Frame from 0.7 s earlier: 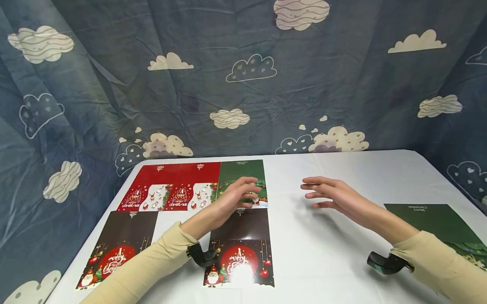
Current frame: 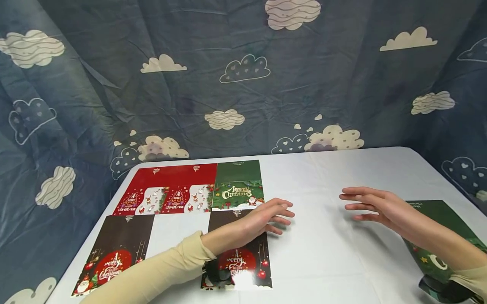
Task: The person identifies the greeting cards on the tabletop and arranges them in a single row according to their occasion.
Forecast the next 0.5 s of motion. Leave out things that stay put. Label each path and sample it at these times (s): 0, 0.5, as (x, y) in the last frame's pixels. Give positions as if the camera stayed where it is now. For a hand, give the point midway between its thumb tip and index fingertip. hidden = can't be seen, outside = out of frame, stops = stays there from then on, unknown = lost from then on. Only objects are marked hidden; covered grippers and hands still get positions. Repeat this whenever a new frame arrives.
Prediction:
left hand: (297, 205) (321, 219)
right hand: (354, 191) (389, 195)

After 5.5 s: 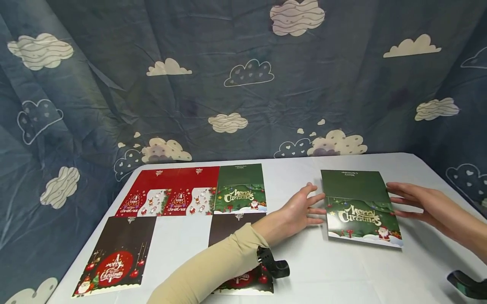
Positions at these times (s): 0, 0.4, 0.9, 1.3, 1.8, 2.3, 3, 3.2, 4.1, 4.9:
green Christmas card: (360, 205) (341, 200) (324, 192) (310, 187) (299, 180) (292, 180) (289, 182) stops
left hand: (321, 185) (303, 178) (290, 172) (278, 172) (271, 168) (266, 169) (261, 169) (260, 168) (262, 176) (225, 192)
right hand: (395, 183) (377, 180) (360, 173) (345, 167) (329, 161) (321, 161) (316, 163) (317, 163) (325, 165) (303, 192)

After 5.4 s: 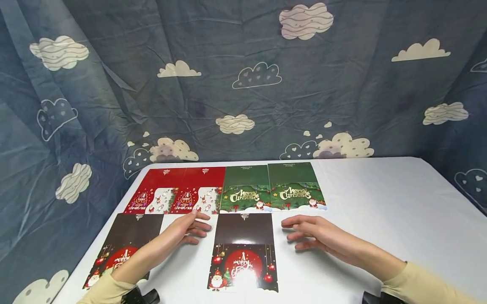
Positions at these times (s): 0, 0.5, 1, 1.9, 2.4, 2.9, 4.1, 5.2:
dark brown Christmas card: (243, 248) (243, 248) (243, 248) (248, 258) (256, 263) (264, 257) (295, 238) (318, 208)
left hand: (212, 214) (211, 224) (215, 225) (214, 235) (217, 242) (227, 242) (263, 220) (287, 192)
right hand: (294, 223) (288, 237) (285, 245) (287, 249) (296, 251) (305, 252) (333, 238) (360, 199)

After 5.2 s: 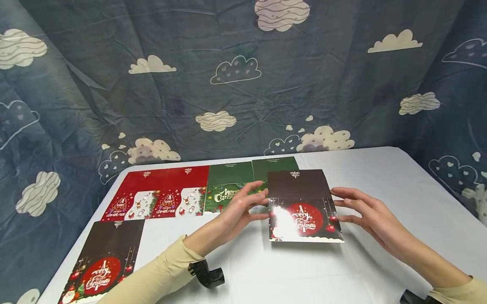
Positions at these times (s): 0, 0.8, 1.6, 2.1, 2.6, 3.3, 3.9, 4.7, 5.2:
dark brown Christmas card: (302, 203) (313, 185) (325, 177) stops
left hand: (271, 190) (289, 171) (301, 170) (299, 160) (301, 160) (305, 160) (280, 160) (253, 187) (229, 203)
right hand: (342, 193) (350, 175) (361, 159) (359, 159) (358, 163) (357, 162) (358, 166) (310, 187) (285, 201)

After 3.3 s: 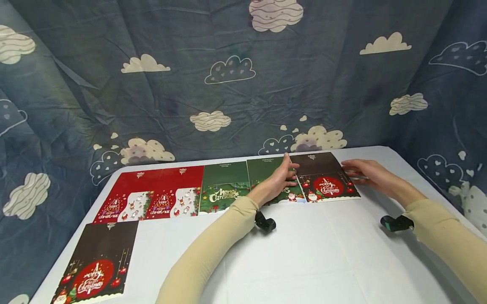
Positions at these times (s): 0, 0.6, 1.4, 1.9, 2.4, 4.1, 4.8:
left hand: (300, 159) (275, 159) (248, 186) (225, 202) (202, 217) (82, 248) (65, 245)
right hand: (349, 162) (350, 165) (304, 186) (280, 200) (263, 210) (167, 232) (140, 246)

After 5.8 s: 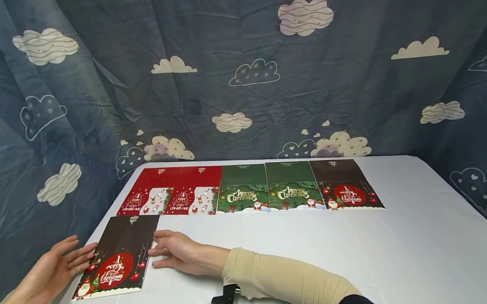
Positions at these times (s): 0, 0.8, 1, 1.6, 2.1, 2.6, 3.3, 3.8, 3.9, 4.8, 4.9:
dark brown Christmas card: (119, 253) (117, 254) (115, 252) (131, 248) (143, 242) (158, 235) (177, 223) (187, 219) (190, 219) (219, 208) (223, 207)
left hand: (87, 233) (98, 243) (103, 244) (107, 239) (116, 234) (124, 227) (143, 218) (159, 214) (163, 212) (191, 202) (197, 202)
right hand: (162, 240) (156, 237) (152, 240) (161, 236) (176, 226) (193, 214) (210, 205) (221, 199) (224, 198) (253, 188) (258, 187)

